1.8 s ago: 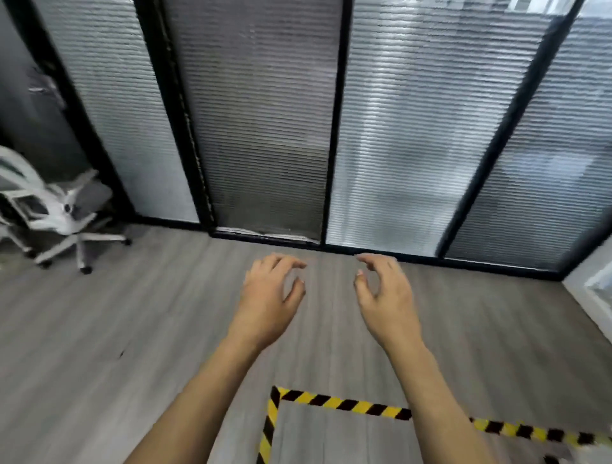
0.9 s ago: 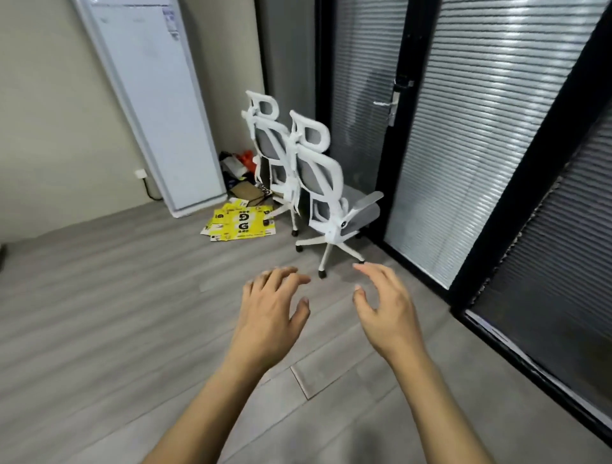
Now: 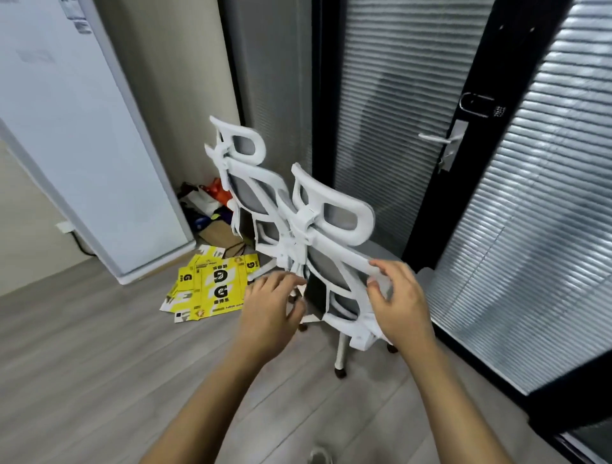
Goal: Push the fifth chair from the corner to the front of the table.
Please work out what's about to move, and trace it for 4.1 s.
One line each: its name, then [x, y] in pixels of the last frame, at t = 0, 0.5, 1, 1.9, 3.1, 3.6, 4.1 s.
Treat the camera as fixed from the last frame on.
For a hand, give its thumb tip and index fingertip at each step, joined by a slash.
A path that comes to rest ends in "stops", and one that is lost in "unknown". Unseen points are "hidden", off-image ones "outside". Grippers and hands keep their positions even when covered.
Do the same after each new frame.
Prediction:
white mesh office chair: [344, 277] [343, 279] [338, 296] outside hidden hidden hidden
left hand: [300, 291]/[303, 280] [292, 217]/[293, 209] [278, 225]/[285, 222] outside unknown
right hand: [370, 275]/[367, 258] [330, 238]/[344, 239] [297, 255]/[313, 266] outside unknown

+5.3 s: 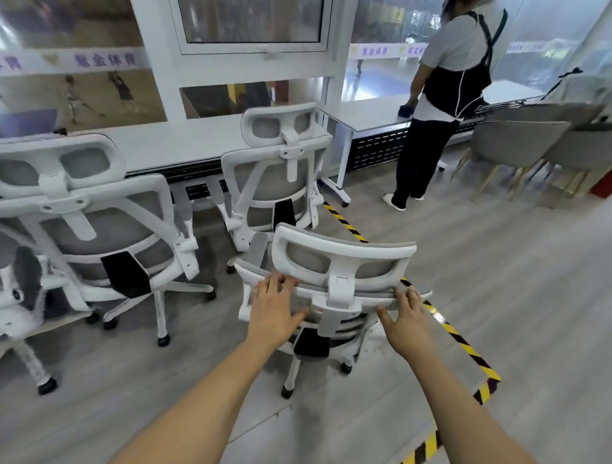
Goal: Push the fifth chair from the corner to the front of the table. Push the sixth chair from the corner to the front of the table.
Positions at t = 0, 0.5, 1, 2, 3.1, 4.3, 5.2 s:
white mesh office chair: [330, 301] [330, 295] [334, 287] stops
left hand: [308, 307]/[296, 284] [336, 303]/[325, 276] outside unknown
right hand: [381, 304]/[396, 287] [408, 279]/[408, 265] [234, 410]/[216, 390] unknown

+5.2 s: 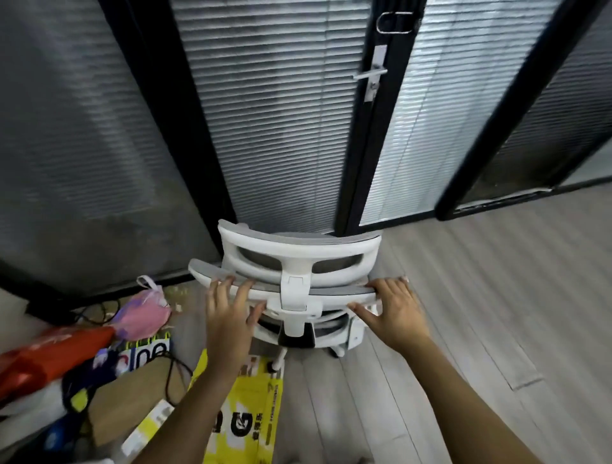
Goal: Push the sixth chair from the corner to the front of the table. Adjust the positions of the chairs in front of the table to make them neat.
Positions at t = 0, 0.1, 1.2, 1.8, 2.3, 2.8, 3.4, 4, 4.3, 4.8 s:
white mesh office chair: [296, 297] [317, 301] outside outside outside outside outside outside stops
left hand: [261, 300]/[251, 284] [295, 303]/[285, 284] outside outside outside outside outside unknown
right hand: [352, 304]/[369, 292] [387, 314]/[403, 303] outside outside unknown

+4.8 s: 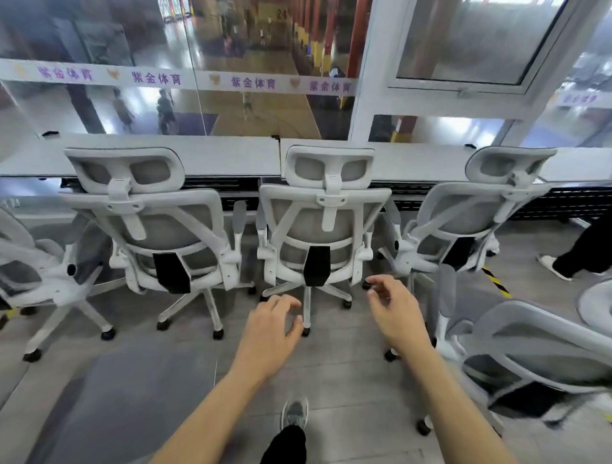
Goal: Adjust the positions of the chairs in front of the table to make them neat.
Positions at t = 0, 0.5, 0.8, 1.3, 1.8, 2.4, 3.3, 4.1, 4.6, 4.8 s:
white mesh office chair: [526, 364] [526, 364] [526, 364] [526, 364] [526, 364] [526, 364] [526, 364] [553, 370] outside outside
white mesh office chair: [318, 239] [325, 232] [327, 234] [327, 266] [337, 336] [339, 428] [250, 427] stops
left hand: [299, 316]/[299, 305] [304, 194]/[293, 180] [305, 194]/[293, 191] [318, 229]/[300, 229] [342, 337]/[318, 319] outside outside outside outside outside
right hand: [370, 293]/[366, 283] [351, 193]/[362, 185] [347, 195]/[359, 191] [366, 235]/[378, 229] [412, 344]/[423, 321] outside outside outside outside outside

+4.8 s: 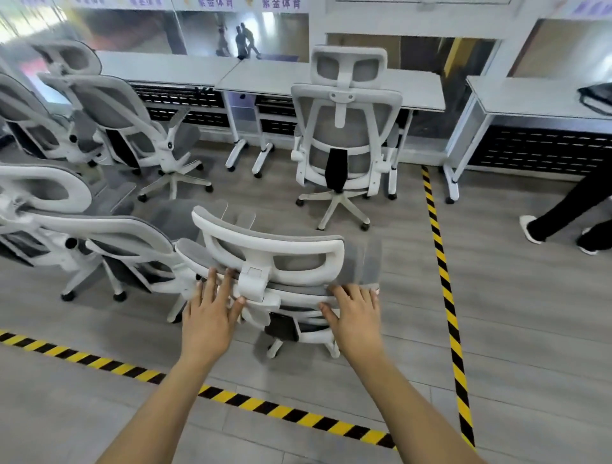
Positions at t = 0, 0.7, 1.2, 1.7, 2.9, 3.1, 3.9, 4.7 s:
white mesh office chair: [341, 142] [341, 142] [341, 142] [341, 142] [337, 137] [332, 142] [329, 151] [335, 140]
left hand: [242, 298]/[230, 271] [406, 302]/[401, 288] [449, 196]/[442, 187] [412, 115]/[408, 111] [334, 88]/[317, 85] [332, 93]/[315, 89] [330, 103]/[311, 97] [313, 89]/[305, 84]
right hand: [323, 309]/[331, 297] [433, 269]/[428, 255] [477, 177]/[471, 166] [442, 101]/[437, 95] [369, 91]/[378, 98] [368, 96]/[377, 103] [368, 104]/[377, 112] [376, 52]/[380, 58]

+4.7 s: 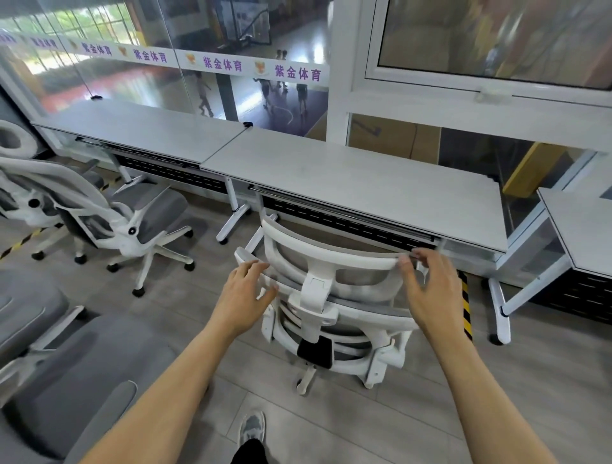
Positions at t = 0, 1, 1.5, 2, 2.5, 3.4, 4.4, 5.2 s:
white mesh office chair: [327, 306] [304, 292] stops
white mesh office chair: [105, 215] [105, 215] [105, 215] [105, 215] [78, 201] [106, 204] [79, 201] [52, 176]
left hand: [275, 282]/[267, 261] [127, 188]/[129, 184] [102, 169]/[103, 166] [64, 148]/[67, 146] outside [24, 174]/[32, 155] [24, 180]/[42, 164] [29, 171]/[35, 163]
right hand: [401, 251]/[408, 249] [175, 168]/[178, 162] [148, 146]/[149, 142] [99, 140]/[100, 137] [28, 167]/[41, 165] [91, 185]/[104, 179] [65, 193]/[101, 192] [79, 184]/[115, 183]

